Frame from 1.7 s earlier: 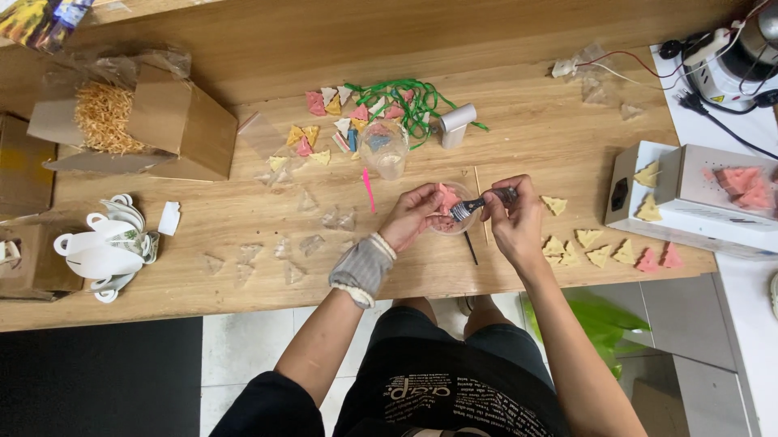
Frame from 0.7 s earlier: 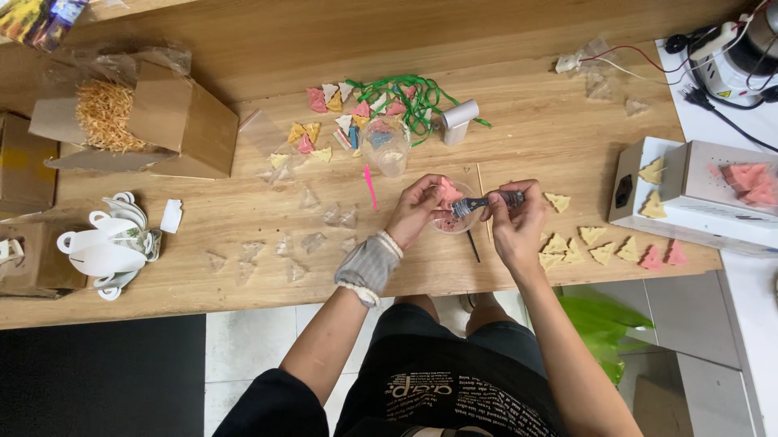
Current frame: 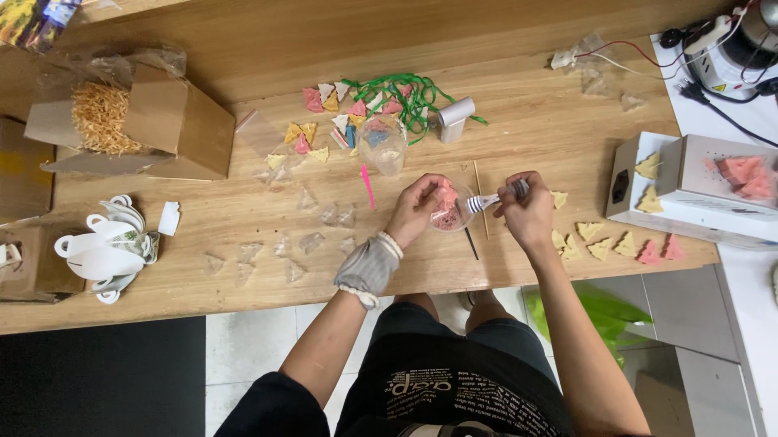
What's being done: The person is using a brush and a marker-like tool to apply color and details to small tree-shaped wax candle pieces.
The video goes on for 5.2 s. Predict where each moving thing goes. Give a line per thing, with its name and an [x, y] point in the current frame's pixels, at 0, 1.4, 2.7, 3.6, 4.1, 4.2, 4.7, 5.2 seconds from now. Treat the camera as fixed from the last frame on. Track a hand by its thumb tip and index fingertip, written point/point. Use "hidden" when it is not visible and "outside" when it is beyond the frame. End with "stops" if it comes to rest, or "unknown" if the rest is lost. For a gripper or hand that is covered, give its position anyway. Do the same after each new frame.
short brush with striped end: [496, 197] [491, 173] stops
thin black paintbrush: [470, 243] hidden [489, 209] [507, 204] [507, 194] [503, 194] [510, 191] [509, 191]
left hand: [443, 192]/[450, 187] [422, 183]/[436, 177] [433, 172]/[442, 171] [427, 180]/[438, 175] [431, 185]/[443, 182] stops
right hand: [503, 189]/[509, 185] [471, 236]/[475, 225] [508, 195]/[487, 206] [520, 194]/[505, 204] [530, 187]/[513, 191] stops

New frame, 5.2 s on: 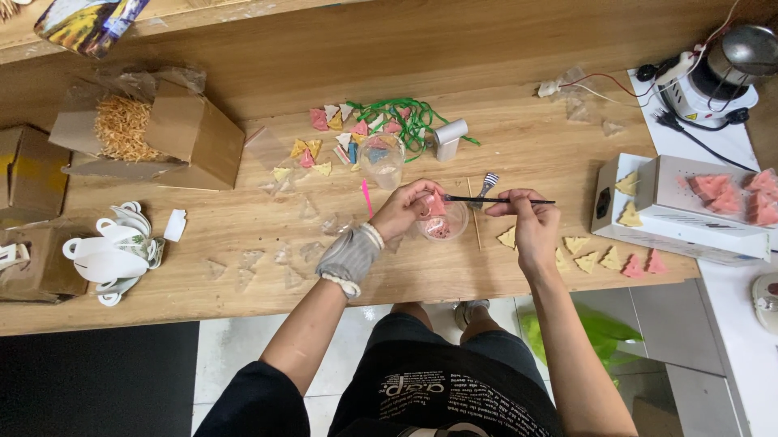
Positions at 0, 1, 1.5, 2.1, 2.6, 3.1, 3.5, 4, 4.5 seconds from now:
pink tree-shaped wax piece: [435, 205] [430, 198] [435, 198] [436, 198] [431, 207] [425, 218] [420, 221] [426, 215] [433, 212]
thin black paintbrush: [498, 200] [488, 221] [478, 214] [503, 215] [475, 204] [451, 200] [491, 207] [467, 192] [501, 192]
shallow clear plastic bowl: [442, 217] [442, 217] [442, 217] [452, 220] [459, 248] [444, 242] [453, 233] [437, 225] [435, 223]
left hand: [431, 198]/[440, 195] [422, 187]/[426, 184] [430, 192]/[428, 187] [427, 195]/[430, 187] [425, 208]/[430, 192] [421, 218]/[415, 207] [412, 219]/[411, 206] [418, 215]/[424, 198] [427, 209]/[433, 194]
right hand: [518, 196]/[503, 201] [499, 218]/[488, 221] [488, 204]/[478, 214] [513, 209]/[506, 212] [492, 201]/[479, 207] [464, 199]/[452, 201] [480, 245]/[481, 222] [454, 211]/[458, 202] [505, 184]/[495, 184]

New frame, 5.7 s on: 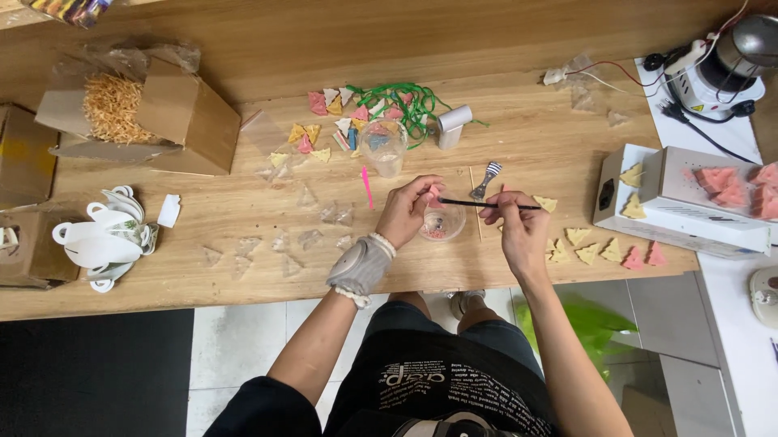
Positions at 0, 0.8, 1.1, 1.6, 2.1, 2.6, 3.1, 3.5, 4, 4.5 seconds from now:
pink tree-shaped wax piece: [433, 194] [437, 199] [437, 201] [435, 204] [432, 196] [435, 193] [430, 192] [435, 192] [433, 194] [371, 196]
thin black paintbrush: [489, 204] [499, 203] [501, 196] [499, 199] [480, 221] [502, 204] [500, 212] [495, 218] [474, 228] [522, 215]
left hand: [431, 194]/[441, 180] [430, 196]/[441, 180] [433, 196]/[441, 172] [430, 195]/[436, 186] [425, 187]/[429, 181] [421, 186]/[431, 178] [415, 191]/[422, 186] [420, 190]/[424, 187] [423, 189]/[426, 190] [362, 199]/[360, 191]
right hand: [507, 196]/[493, 203] [512, 193]/[498, 200] [512, 187]/[498, 193] [508, 192]/[497, 196] [489, 213]/[482, 216] [519, 199]/[504, 199] [513, 205]/[500, 207] [500, 212]/[493, 213] [482, 231]/[474, 229] [535, 221]/[532, 205]

